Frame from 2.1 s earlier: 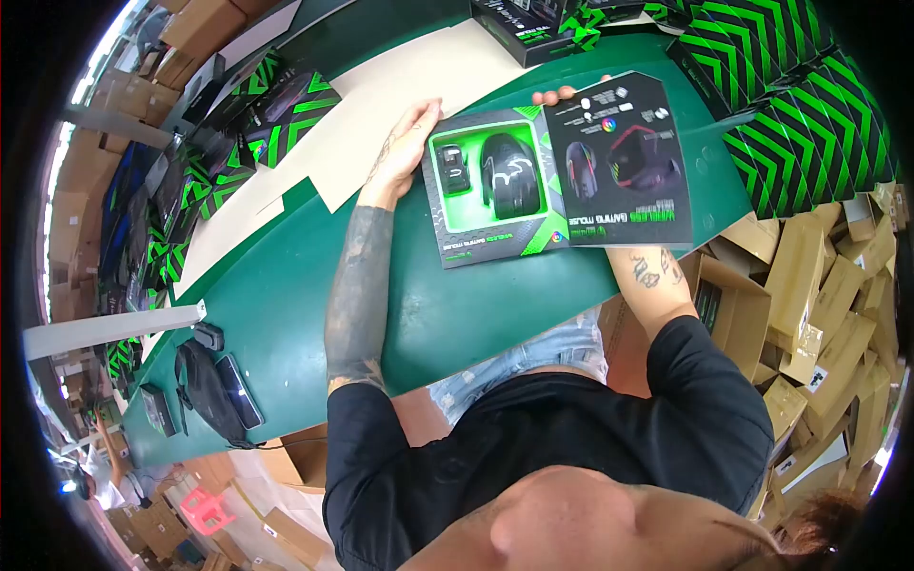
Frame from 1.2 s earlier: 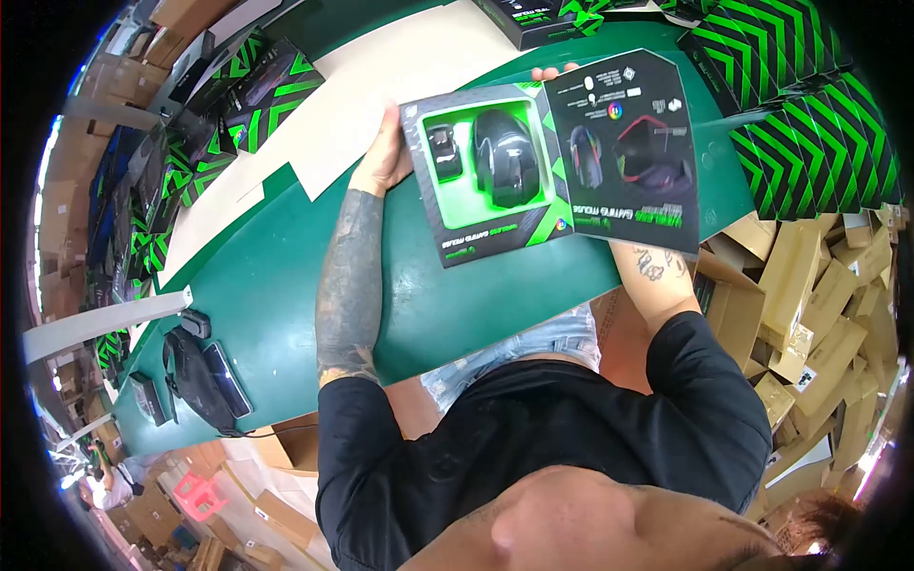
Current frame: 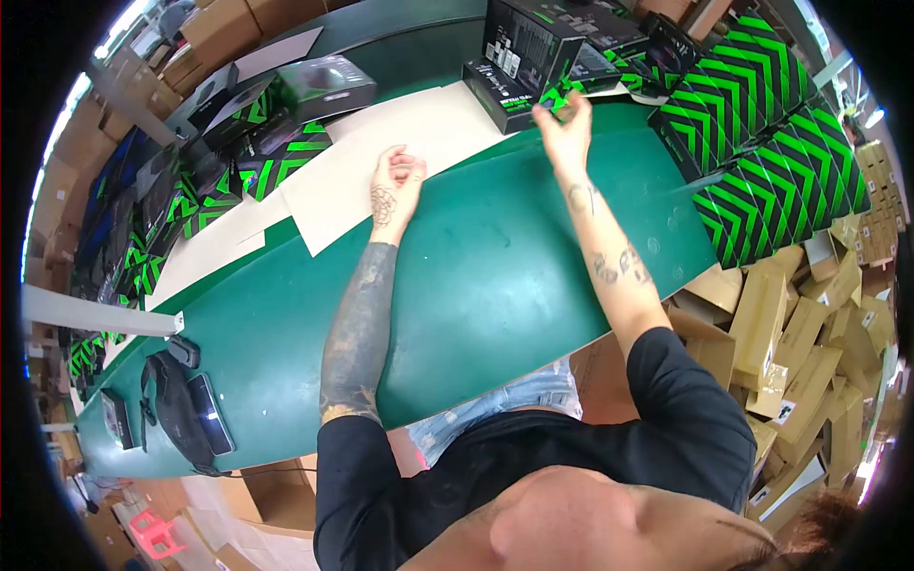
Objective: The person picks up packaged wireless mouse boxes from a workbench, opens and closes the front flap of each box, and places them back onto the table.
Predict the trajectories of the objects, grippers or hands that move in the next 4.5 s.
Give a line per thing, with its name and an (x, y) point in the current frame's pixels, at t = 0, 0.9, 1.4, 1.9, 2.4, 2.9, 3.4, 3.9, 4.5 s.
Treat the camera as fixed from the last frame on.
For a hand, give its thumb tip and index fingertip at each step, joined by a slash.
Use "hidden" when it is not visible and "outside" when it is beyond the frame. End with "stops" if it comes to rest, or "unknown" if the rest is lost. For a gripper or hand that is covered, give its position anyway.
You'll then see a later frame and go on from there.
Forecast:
black and green wireless mouse box: (531, 44) (456, 216) (478, 217) (471, 217) (362, 104) (335, 114) (321, 124) (305, 152) (305, 152)
black and green wireless mouse box: (511, 94) (511, 94) (511, 94) (511, 94) (511, 94) (460, 99) (440, 96) (440, 115) (508, 224)
left hand: (421, 164)/(400, 145) (384, 148)/(424, 140) (424, 157)/(437, 148) (398, 149)/(441, 145) (335, 157)/(363, 140) (451, 147)/(407, 136) (388, 138)/(373, 139) (387, 137)/(397, 129) (453, 153)/(465, 158)
right hand: (533, 107)/(571, 94) (472, 160)/(477, 144) (570, 142)/(550, 152) (493, 189)/(503, 134) (544, 135)/(553, 134) (487, 117)/(510, 115) (466, 84)/(479, 82) (488, 88)/(497, 83) (505, 164)/(504, 158)

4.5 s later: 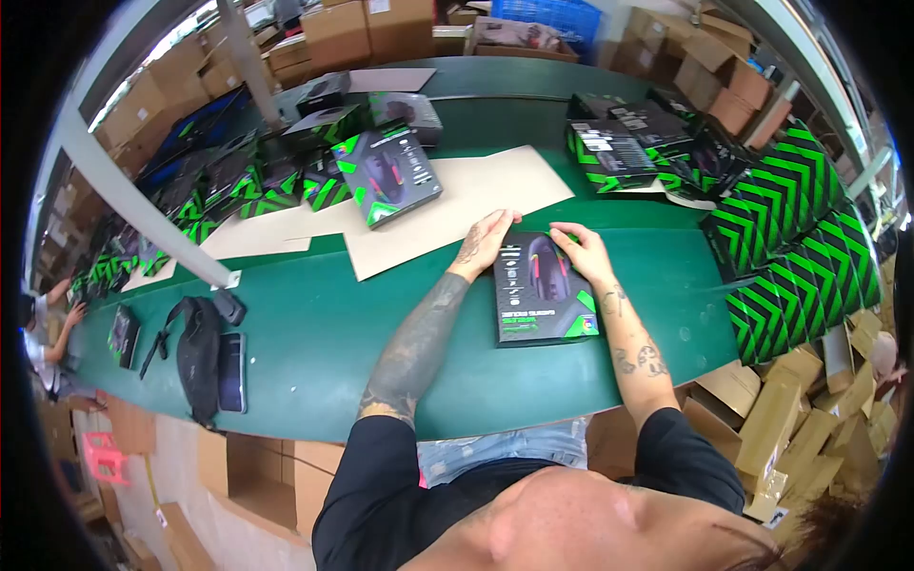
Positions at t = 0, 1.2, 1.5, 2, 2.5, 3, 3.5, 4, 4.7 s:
black and green wireless mouse box: (544, 287) (559, 291) (556, 290) (472, 158) (468, 146) stops
black and green wireless mouse box: (611, 153) (611, 153) (611, 153) (611, 153) (585, 158) (536, 236) (553, 257) (556, 260) (564, 262)
left hand: (511, 214)/(519, 221) (512, 221)/(532, 227) (506, 210)/(534, 228) (436, 188)/(434, 184) (489, 195)/(487, 187) (494, 206)/(500, 188) (499, 195)/(528, 212) (511, 203)/(527, 212) (519, 207)/(529, 209)
right hand: (554, 234)/(554, 229) (664, 233)/(654, 232) (574, 239)/(591, 197) (610, 205)/(613, 209) (586, 187)/(593, 183) (551, 232)/(573, 198) (646, 223)/(624, 212) (645, 235)/(626, 216) (644, 236)/(628, 222)

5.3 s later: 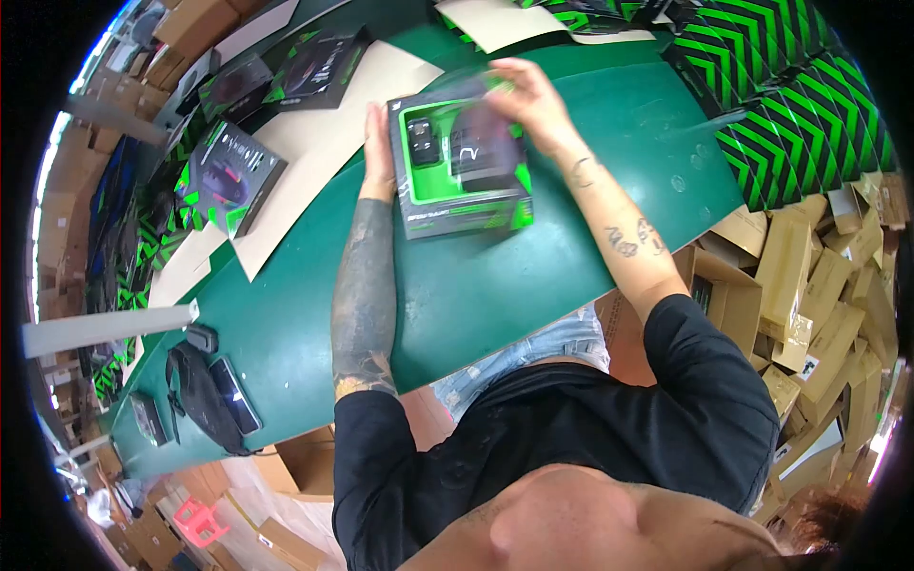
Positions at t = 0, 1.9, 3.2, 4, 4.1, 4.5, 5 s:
black and green wireless mouse box: (460, 161) (677, 99) stops
black and green wireless mouse box: hidden (461, 31) (461, 80) (493, 142) (494, 142) (493, 171) (488, 166)
beige cardboard sheet: (501, 21) (496, 20) (476, 41) stops
left hand: (375, 105)/(409, 101) (458, 97)/(431, 87) (426, 108)/(414, 77) (408, 87)/(446, 81) (410, 87)/(448, 83) (484, 112)/(473, 108) (361, 99)/(404, 99)
right hand: (499, 101)/(494, 70) (521, 19)/(530, 16) (552, 58)/(512, 57) (499, 91)/(500, 78) (505, 85)/(501, 78) (554, 60)/(532, 55) (563, 62)/(507, 70)

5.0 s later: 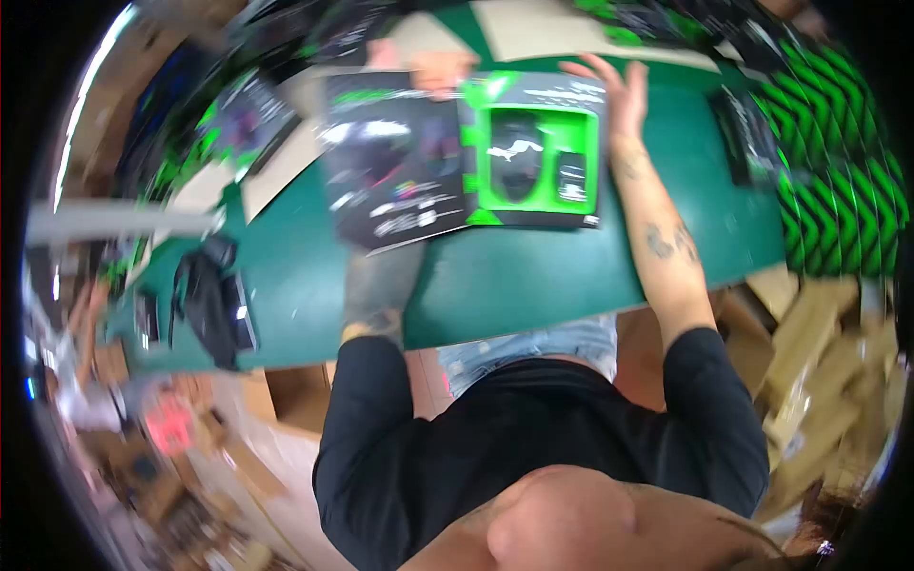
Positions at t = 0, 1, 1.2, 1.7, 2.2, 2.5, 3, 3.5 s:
black and green wireless mouse box: (534, 150) outside outside outside outside outside hidden hidden
black and green wireless mouse box: outside outside outside outside (592, 219) (583, 211) (531, 143) (520, 147)
left hand: (411, 49)/(459, 59) (314, 50)/(321, 48) (355, 68)/(335, 76) (407, 51)/(405, 46) (417, 99)/(439, 64) (449, 118)/(445, 79) (457, 125)/(473, 119) (465, 124)/(472, 113)
right hand: (641, 63)/(579, 56) (605, 49)/(568, 51) (588, 10)/(579, 31) (541, 44)/(549, 15) (532, 125)/(553, 68) (643, 102)/(606, 94) (637, 92)/(604, 94) (637, 91)/(597, 94)

